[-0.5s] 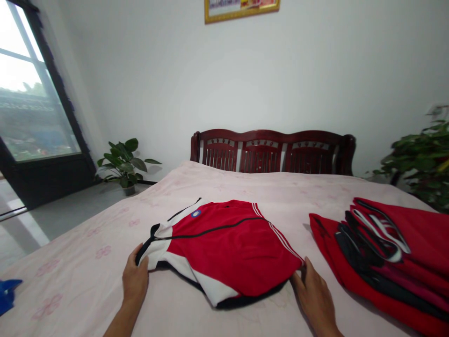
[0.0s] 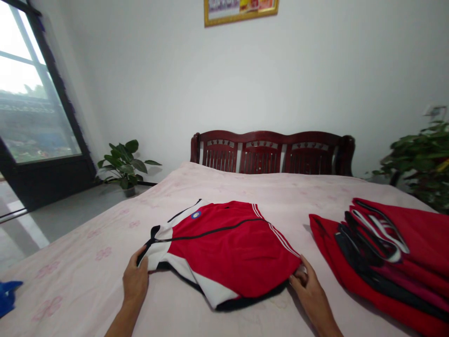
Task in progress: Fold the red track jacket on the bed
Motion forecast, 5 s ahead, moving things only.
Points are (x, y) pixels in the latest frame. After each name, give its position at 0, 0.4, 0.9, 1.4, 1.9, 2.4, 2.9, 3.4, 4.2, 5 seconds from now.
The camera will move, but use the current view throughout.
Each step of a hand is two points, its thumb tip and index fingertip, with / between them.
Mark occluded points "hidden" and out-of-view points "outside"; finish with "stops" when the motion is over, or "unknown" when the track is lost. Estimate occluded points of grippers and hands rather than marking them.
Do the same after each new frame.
red, white and navy track jacket: (223, 251) (223, 252) (222, 243) (224, 243) (223, 243) (219, 243) (222, 248) (222, 278) (228, 267) (230, 267)
left hand: (146, 256)/(145, 246) (146, 255)/(146, 248) (144, 255)/(143, 249) (144, 255)/(145, 250) (145, 255)/(146, 250) (145, 256)/(144, 249) (146, 255)/(142, 246) (134, 269)/(135, 263) (175, 223)/(174, 224) (203, 237)/(202, 229)
right hand: (291, 270)/(301, 255) (306, 269)/(315, 259) (279, 227)/(272, 219) (304, 281)/(296, 265) (301, 269)/(299, 261) (270, 241)/(273, 217) (319, 276)/(308, 275) (319, 294)/(316, 294) (289, 227)/(293, 226) (264, 248)/(266, 236)

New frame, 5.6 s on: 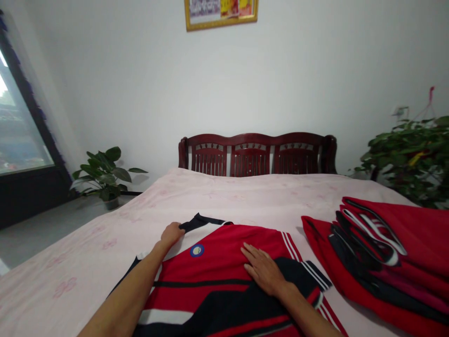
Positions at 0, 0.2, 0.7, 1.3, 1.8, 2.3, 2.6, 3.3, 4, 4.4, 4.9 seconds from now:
red, white and navy track jacket: (223, 283) (224, 284) (219, 288) (219, 294) (218, 292) (222, 283) (222, 283) (225, 291) (228, 300) (232, 304) (231, 308)
left hand: (184, 228)/(183, 229) (197, 265)/(202, 267) (172, 290)/(186, 271) (157, 287)/(171, 276) (163, 272)/(166, 274) (163, 238)/(160, 238) (177, 239)/(167, 236) (196, 318)/(200, 296) outside (145, 290)/(158, 276) (128, 305)/(140, 293)
right hand: (245, 265)/(240, 249) (249, 258)/(244, 251) (217, 239)/(221, 230) (291, 262)/(287, 254) (251, 229)/(249, 232) (267, 232)/(263, 225) (265, 233)/(264, 226) (275, 280)/(271, 270) (332, 315)/(306, 287) (324, 284)/(315, 275) outside

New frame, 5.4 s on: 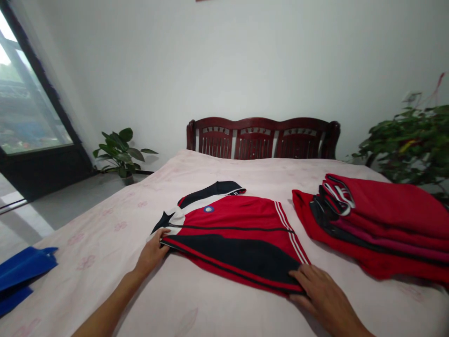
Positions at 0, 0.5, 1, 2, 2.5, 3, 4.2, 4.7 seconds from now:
red, white and navy track jacket: (233, 239) (230, 230) (231, 232) (231, 233) (230, 234) (227, 230) stops
left hand: (169, 242)/(171, 232) (161, 234)/(169, 227) (161, 238)/(167, 233) (219, 243)/(222, 228) (184, 234)/(184, 226) (189, 200)/(186, 198) (193, 208)/(189, 210) (194, 208)/(200, 205)
right hand: (296, 288)/(290, 273) (291, 239)/(287, 237) (303, 243)/(286, 231) (236, 252)/(236, 235) (285, 241)/(282, 236) (257, 199)/(256, 199) (259, 218)/(259, 220) (222, 201)/(221, 201)

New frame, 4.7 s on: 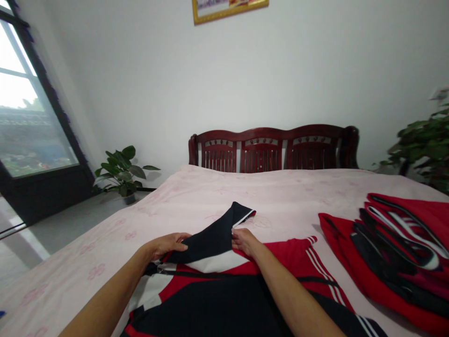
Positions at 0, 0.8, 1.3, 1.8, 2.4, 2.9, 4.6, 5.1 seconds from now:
red, white and navy track jacket: (235, 283) (234, 284) (234, 287) (233, 292) (238, 295) (240, 299) stops
left hand: (188, 250)/(198, 241) (184, 273)/(191, 267) (189, 263)/(186, 267) (188, 258)/(185, 262) (190, 253)/(179, 261) (178, 242)/(175, 248) (179, 259)/(188, 254) (176, 251)/(178, 256)
right hand: (227, 232)/(226, 233) (234, 228)/(232, 225) unknown

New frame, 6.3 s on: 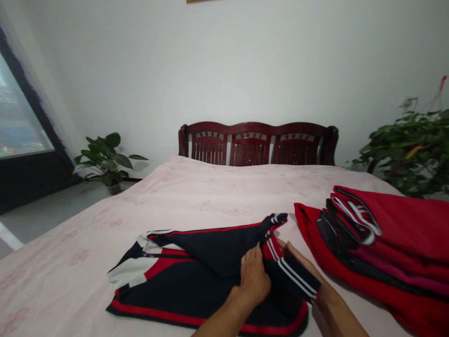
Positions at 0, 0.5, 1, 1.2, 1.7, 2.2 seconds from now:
red, white and navy track jacket: (214, 275) (191, 277) (190, 276) (189, 274) stops
right hand: (284, 239)/(266, 237) (211, 269)/(205, 258) (203, 310)/(198, 275) (199, 318)/(199, 276) (203, 307)/(192, 286) (211, 318)/(208, 280)

